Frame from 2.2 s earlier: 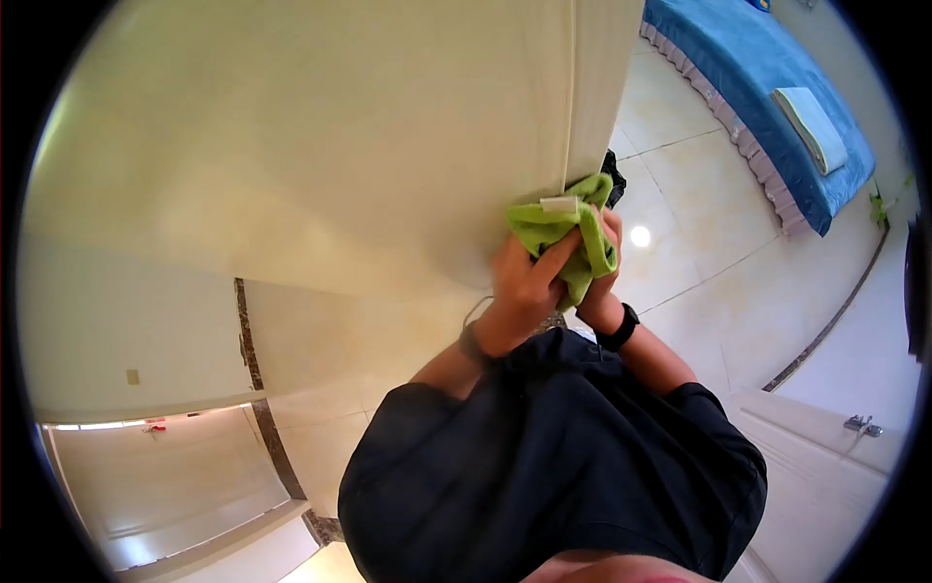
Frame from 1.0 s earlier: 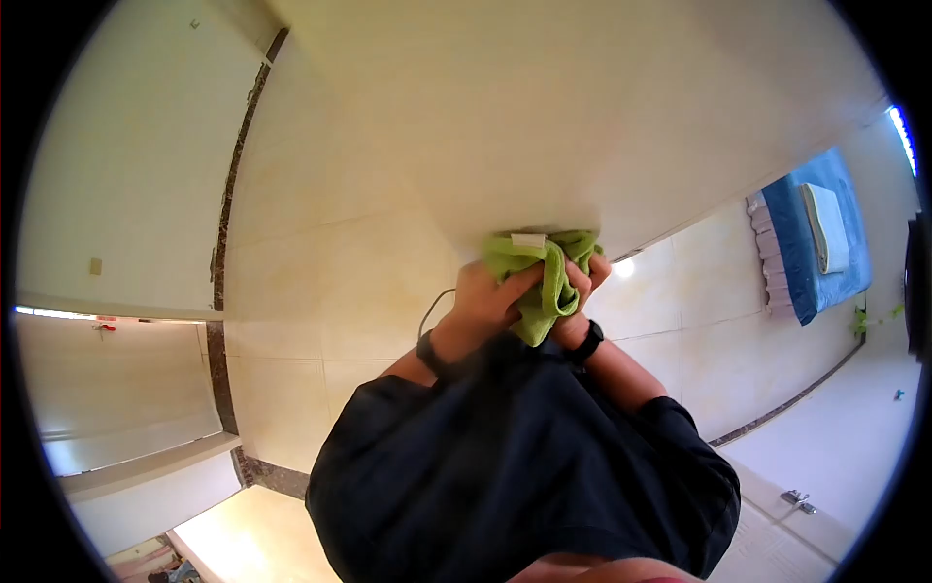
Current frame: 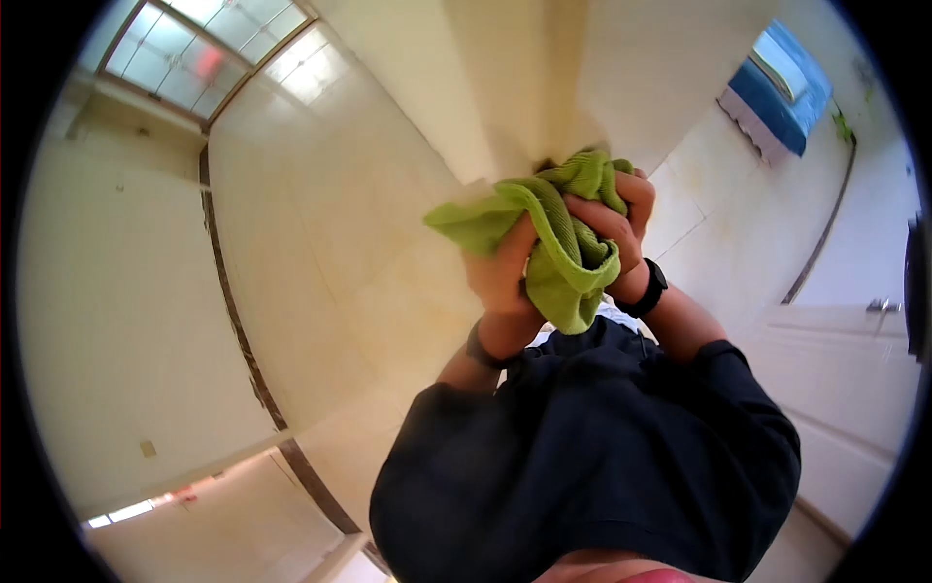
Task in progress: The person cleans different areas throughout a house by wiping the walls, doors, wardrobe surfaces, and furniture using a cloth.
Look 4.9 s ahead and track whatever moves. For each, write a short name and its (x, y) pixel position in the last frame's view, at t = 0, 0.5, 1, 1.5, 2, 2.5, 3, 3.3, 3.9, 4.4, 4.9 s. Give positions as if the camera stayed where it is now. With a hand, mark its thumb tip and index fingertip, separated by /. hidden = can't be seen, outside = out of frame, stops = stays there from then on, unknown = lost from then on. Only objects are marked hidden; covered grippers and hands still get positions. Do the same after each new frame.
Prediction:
green cleaning cloth: (550, 233) (567, 252) (632, 215) (777, 226) (848, 378) (843, 430) (807, 510) (780, 553) (799, 534) (741, 563) (774, 565)
left hand: (578, 246)/(538, 204) (581, 255)/(552, 221) (656, 228)/(648, 201) (767, 241)/(769, 209) (834, 381)/(845, 377) (831, 425)/(840, 431) (798, 501)/(808, 512) (783, 542)/(786, 557) (796, 531)/(802, 537) (750, 558)/(745, 563) (773, 549)/(771, 565)
right hand: (541, 225)/(559, 194) (568, 252)/(574, 225) (624, 211)/(627, 191) (787, 238)/(793, 215) (843, 389)/(857, 384) (839, 429)/(849, 432) (805, 509)/(810, 517) (778, 544)/(771, 561) (795, 528)/(792, 543) (743, 547)/(740, 561) (784, 551)/(779, 566)

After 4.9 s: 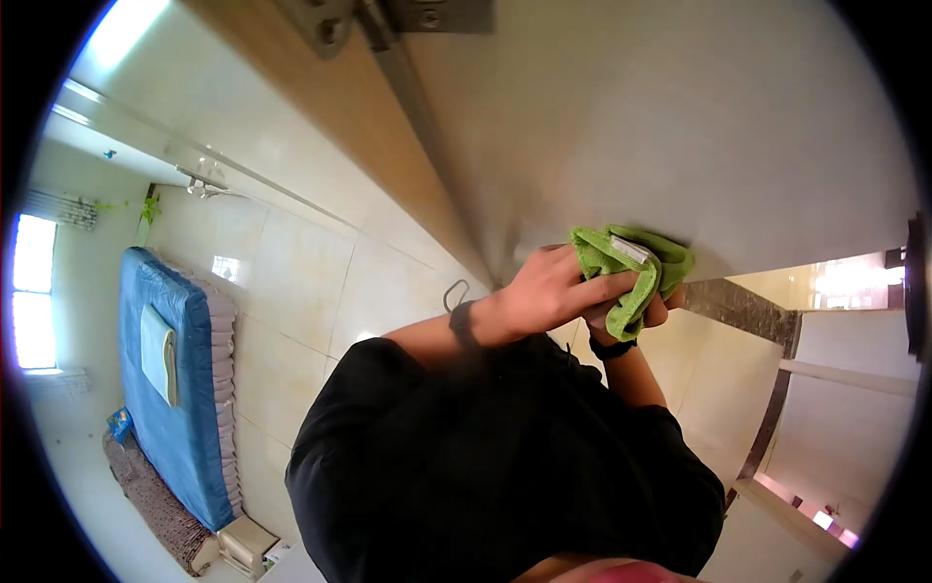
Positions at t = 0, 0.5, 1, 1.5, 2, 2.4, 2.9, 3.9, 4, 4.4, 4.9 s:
green cleaning cloth: (633, 270) (532, 267) (357, 229) (293, 199) (393, 245) (360, 225) (365, 235) (190, 171) (201, 179) (278, 211) (292, 214)
left hand: (602, 309)/(636, 274) (492, 308)/(519, 275) (360, 257)/(353, 228) (304, 232)/(286, 197) (377, 272)/(382, 246) (363, 260)/(351, 228) (358, 265)/(358, 236) (199, 185)/(182, 168) (204, 195)/(187, 179) (269, 220)/(271, 206) (267, 222)/(262, 210)
right hand: (594, 261)/(634, 261) (528, 293)/(552, 281) (359, 257)/(363, 235) (285, 236)/(295, 209) (397, 266)/(408, 253) (351, 255)/(375, 234) (371, 259)/(377, 242) (193, 194)/(184, 175) (206, 198)/(201, 184) (285, 231)/(283, 211) (313, 213)/(312, 207)

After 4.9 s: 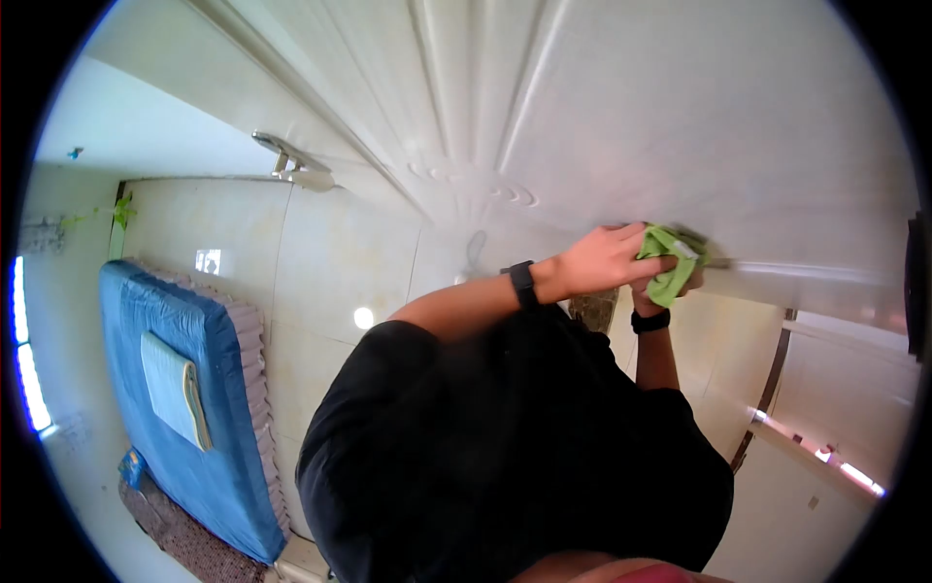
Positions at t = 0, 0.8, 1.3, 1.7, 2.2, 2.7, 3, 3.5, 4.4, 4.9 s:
green cleaning cloth: (671, 259) (570, 239) (415, 144) (476, 177) (259, 104) (254, 153) (284, 158) (282, 170) (279, 187) (309, 257)
left hand: (642, 267)/(671, 261) (554, 255)/(573, 240) (409, 177)/(414, 141) (438, 203)/(462, 177) (262, 129)/(241, 97) (256, 170)/(251, 147) (285, 184)/(277, 160) (292, 195)/(280, 169) (306, 201)/(285, 189) (328, 271)/(308, 264)
right hand: (641, 246)/(661, 245) (566, 252)/(578, 233) (416, 174)/(428, 146) (476, 200)/(501, 176) (275, 128)/(272, 100) (274, 177)/(257, 150) (307, 184)/(295, 158) (297, 192)/(284, 167) (299, 190)/(285, 173) (326, 263)/(308, 251)

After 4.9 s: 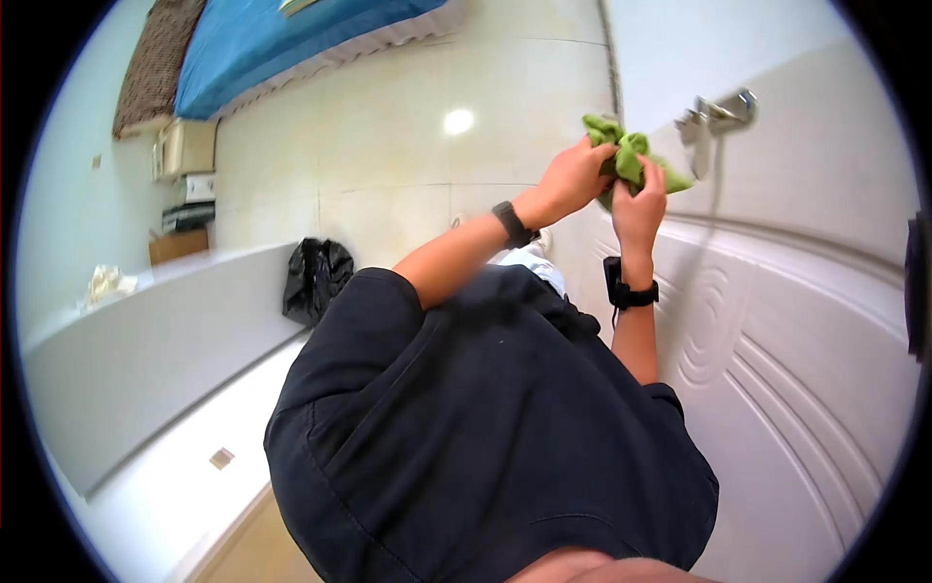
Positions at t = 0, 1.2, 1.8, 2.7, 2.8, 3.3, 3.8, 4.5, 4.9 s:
green cleaning cloth: (626, 154) (186, 279) (143, 302) (151, 395) (141, 398) (150, 348) (157, 396) (108, 318) (143, 313)
left hand: (612, 177)/(616, 152) (190, 288)/(188, 272) (154, 305)/(137, 306) (157, 393)/(147, 398) (147, 396)/(137, 402) (153, 354)/(143, 356) (162, 395)/(155, 400) (112, 327)/(102, 328) (145, 321)/(134, 319)
right hand: (623, 177)/(633, 155) (193, 274)/(176, 278) (153, 300)/(137, 301) (152, 384)/(146, 393) (143, 386)/(137, 394) (158, 339)/(149, 341) (160, 388)/(151, 396) (118, 307)/(109, 309) (152, 306)/(143, 306)

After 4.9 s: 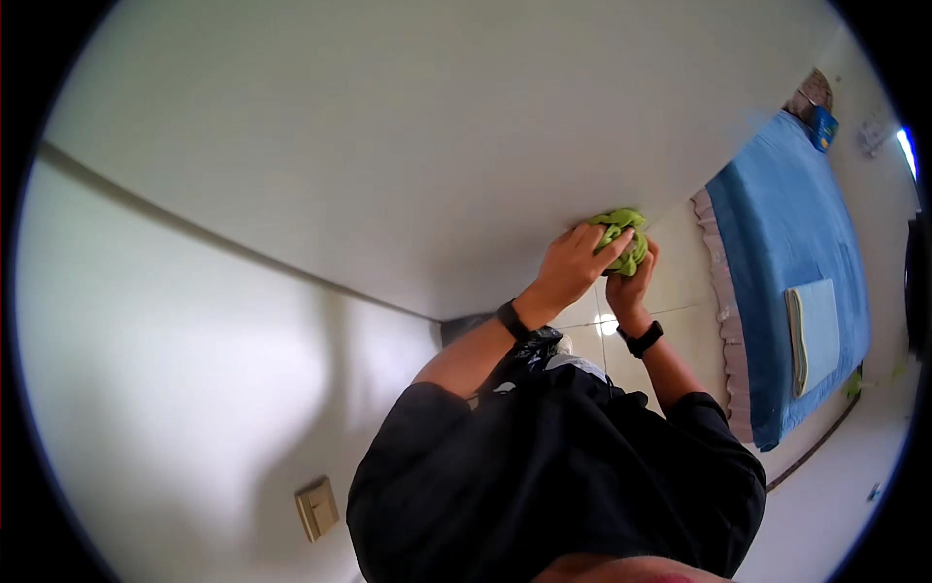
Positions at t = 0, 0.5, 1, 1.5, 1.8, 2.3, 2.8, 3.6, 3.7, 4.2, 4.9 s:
green cleaning cloth: (620, 240) (345, 230) (407, 264) (678, 206) (712, 209) (710, 202) (683, 219) (620, 149) (614, 144) (602, 152) (593, 120)
left hand: (608, 252)/(630, 230) (349, 233)/(325, 212) (407, 267)/(398, 250) (670, 216)/(687, 190) (703, 216)/(716, 198) (697, 211)/(713, 188) (669, 224)/(680, 218) (636, 208)/(620, 193) (628, 170)/(614, 152) (614, 168)/(600, 153) (602, 133)/(587, 121)
right hand: (617, 256)/(629, 237) (389, 250)/(352, 219) (441, 280)/(418, 260) (677, 224)/(690, 202) (713, 215)/(721, 189) (715, 205)/(716, 178) (697, 215)/(692, 193) (637, 159)/(614, 157) (623, 141)/(613, 134) (609, 142)/(601, 139) (599, 114)/(589, 107)

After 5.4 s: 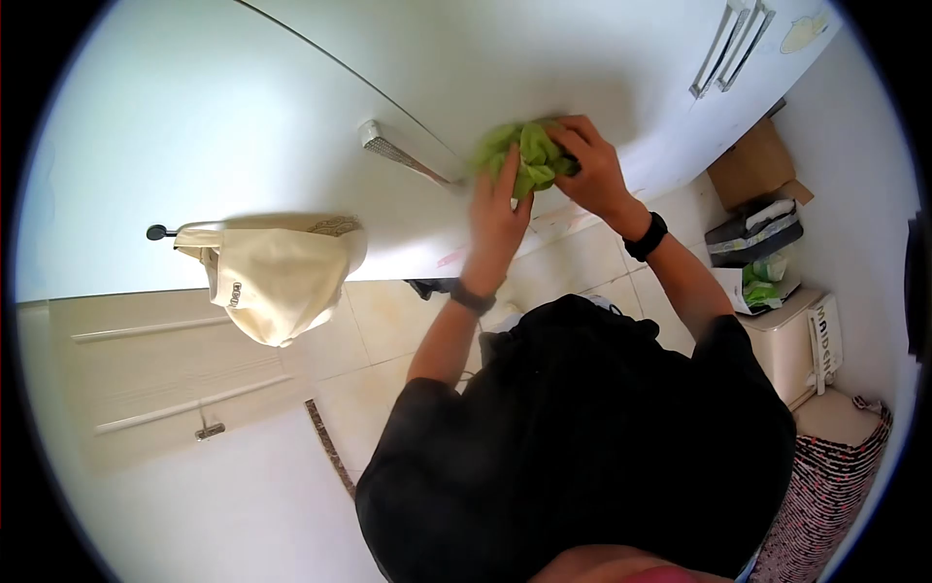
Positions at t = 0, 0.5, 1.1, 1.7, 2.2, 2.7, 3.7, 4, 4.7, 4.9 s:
green cleaning cloth: (521, 157) (521, 169) (605, 117) (581, 71) (617, 118) (652, 56) (543, 140) (604, 144) (757, 59) (741, 92)
left hand: (531, 188)/(515, 141) (516, 193)/(513, 156) (592, 142)/(609, 98) (559, 102)/(569, 51) (596, 144)/(615, 106) (644, 83)/(666, 38) (535, 159)/(526, 137) (596, 163)/(598, 137) (749, 76)/(770, 47) (733, 108)/(749, 80)
right hand: (554, 162)/(546, 130) (541, 175)/(539, 147) (615, 134)/(624, 102) (609, 86)/(620, 47) (631, 132)/(639, 104) (673, 76)/(682, 43) (579, 139)/(561, 115) (629, 154)/(619, 126) (755, 70)/(771, 47) (739, 105)/(749, 81)

